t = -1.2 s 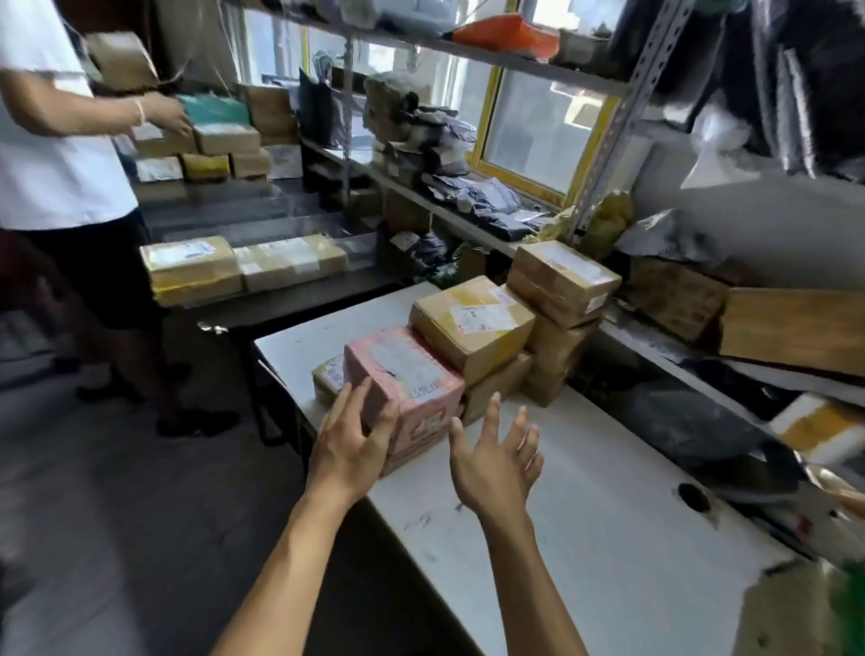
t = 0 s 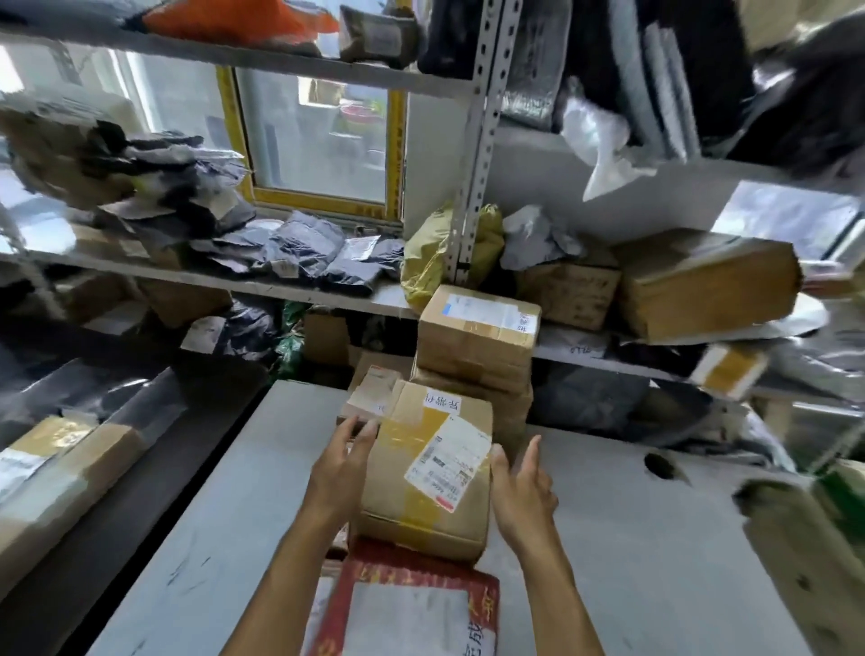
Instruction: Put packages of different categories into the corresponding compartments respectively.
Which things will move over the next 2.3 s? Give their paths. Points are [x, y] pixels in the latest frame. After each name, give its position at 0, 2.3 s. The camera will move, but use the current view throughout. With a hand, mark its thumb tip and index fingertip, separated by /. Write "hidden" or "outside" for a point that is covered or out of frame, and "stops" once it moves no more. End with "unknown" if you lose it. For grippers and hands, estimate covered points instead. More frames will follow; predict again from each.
cardboard box with yellow tape: [426, 467] outside
left hand: [374, 416]/[365, 410] outside
right hand: [500, 445]/[541, 432] outside

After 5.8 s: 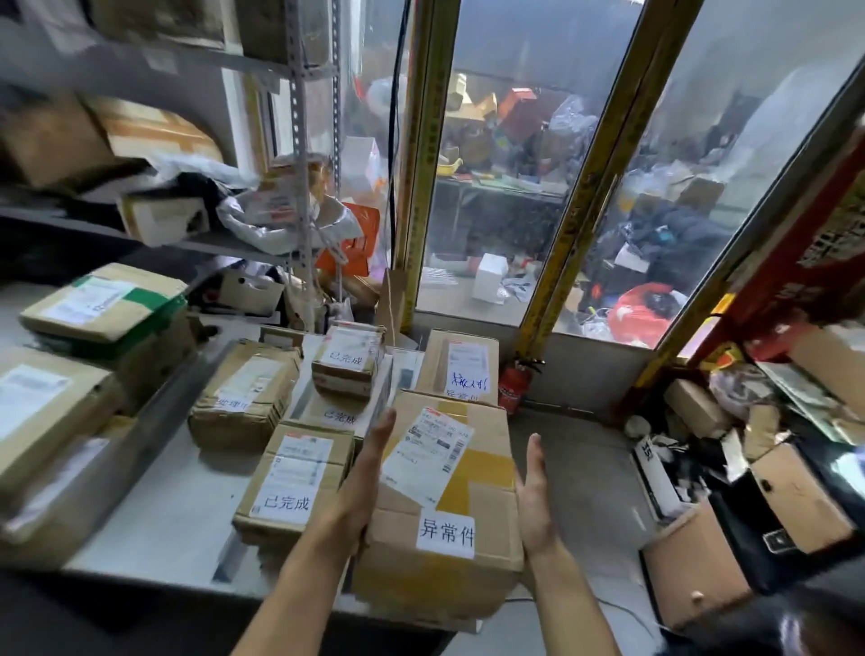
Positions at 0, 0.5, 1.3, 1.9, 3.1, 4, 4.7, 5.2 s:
cardboard box with yellow tape: hidden [443, 502] [448, 504] [464, 503] [462, 508] [358, 478] hidden hidden

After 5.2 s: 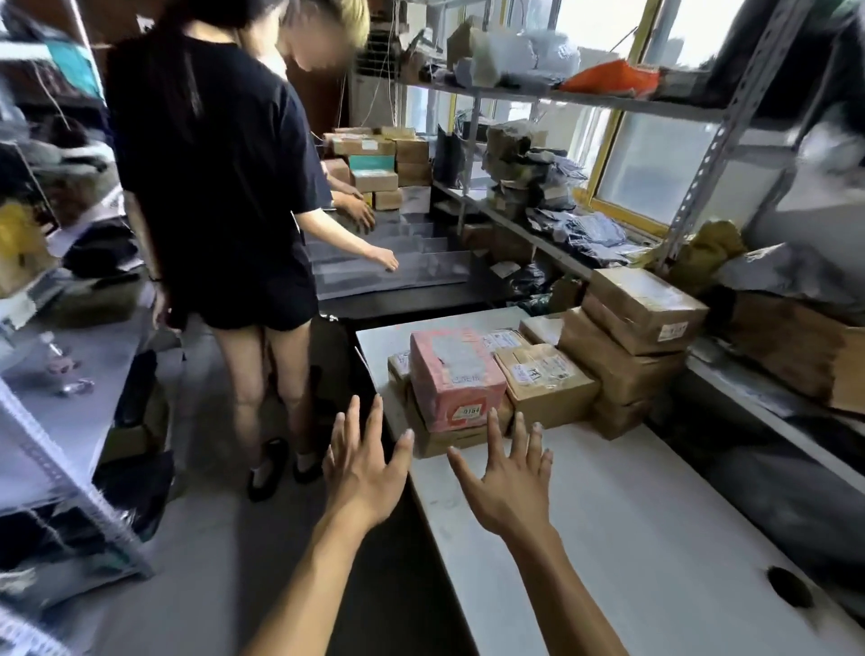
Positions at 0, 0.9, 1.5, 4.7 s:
left hand: [405, 427]/[375, 392] [423, 320]/[446, 346] [447, 293]/[473, 322] unknown
right hand: [453, 443]/[494, 404] [491, 319]/[474, 339] [509, 331]/[486, 337] unknown

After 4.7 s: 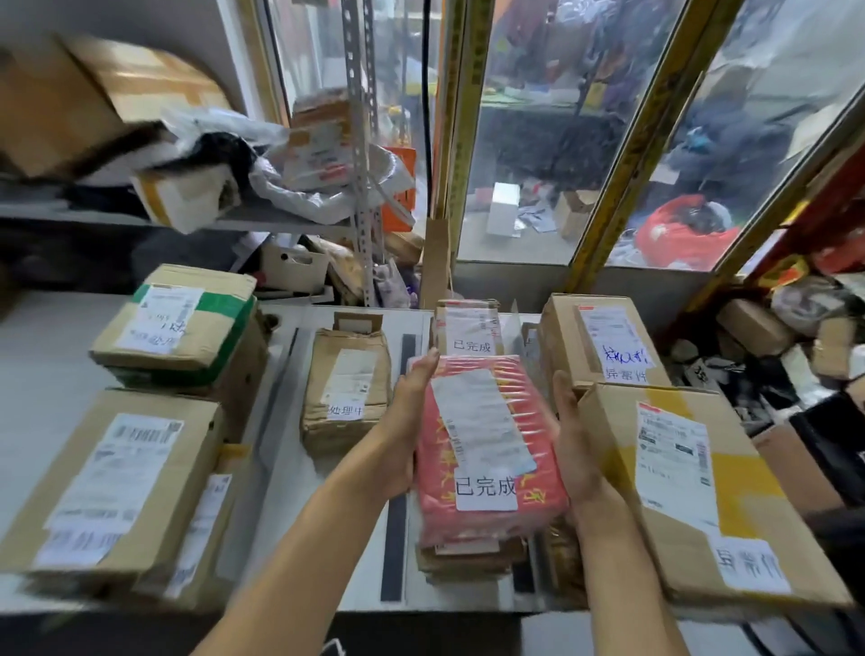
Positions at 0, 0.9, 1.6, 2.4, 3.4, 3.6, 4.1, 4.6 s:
left hand: [434, 351]/[473, 379] [19, 401]/[15, 342] outside outside outside outside outside outside
right hand: [548, 377]/[505, 378] [151, 404]/[198, 316] outside outside outside outside outside outside

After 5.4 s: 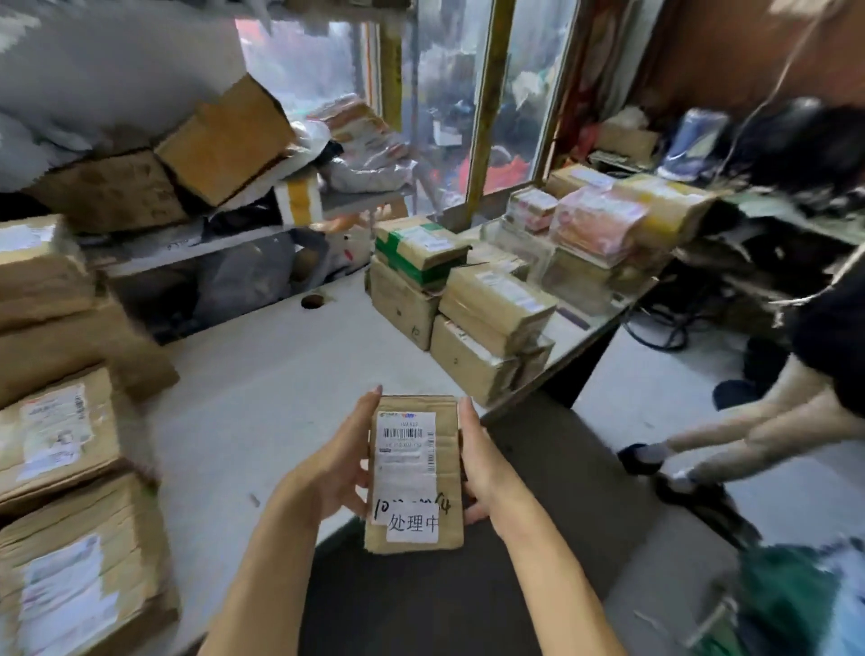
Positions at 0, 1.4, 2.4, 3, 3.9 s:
small cardboard box labeled 处理中: [414, 472] [598, 261] [583, 244] hidden hidden
left hand: [375, 382]/[411, 425] [550, 250]/[572, 274] [512, 191]/[481, 196] [281, 533]/[206, 577] outside
right hand: [462, 387]/[435, 423] [581, 237]/[561, 269] [507, 205]/[478, 207] [313, 445]/[276, 402] outside

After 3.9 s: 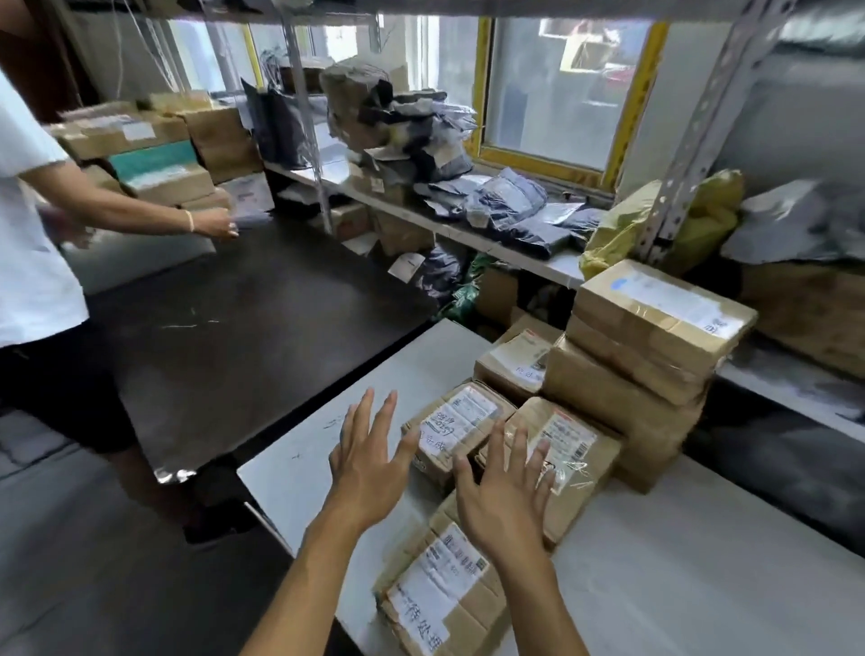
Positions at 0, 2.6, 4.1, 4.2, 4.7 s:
small cardboard box labeled 已完成 with handwritten numbers: [457, 425] [388, 384] hidden hidden hidden
left hand: [417, 424]/[393, 389] [416, 328]/[429, 375] unknown
right hand: [464, 449]/[505, 416] [473, 362]/[426, 359] unknown

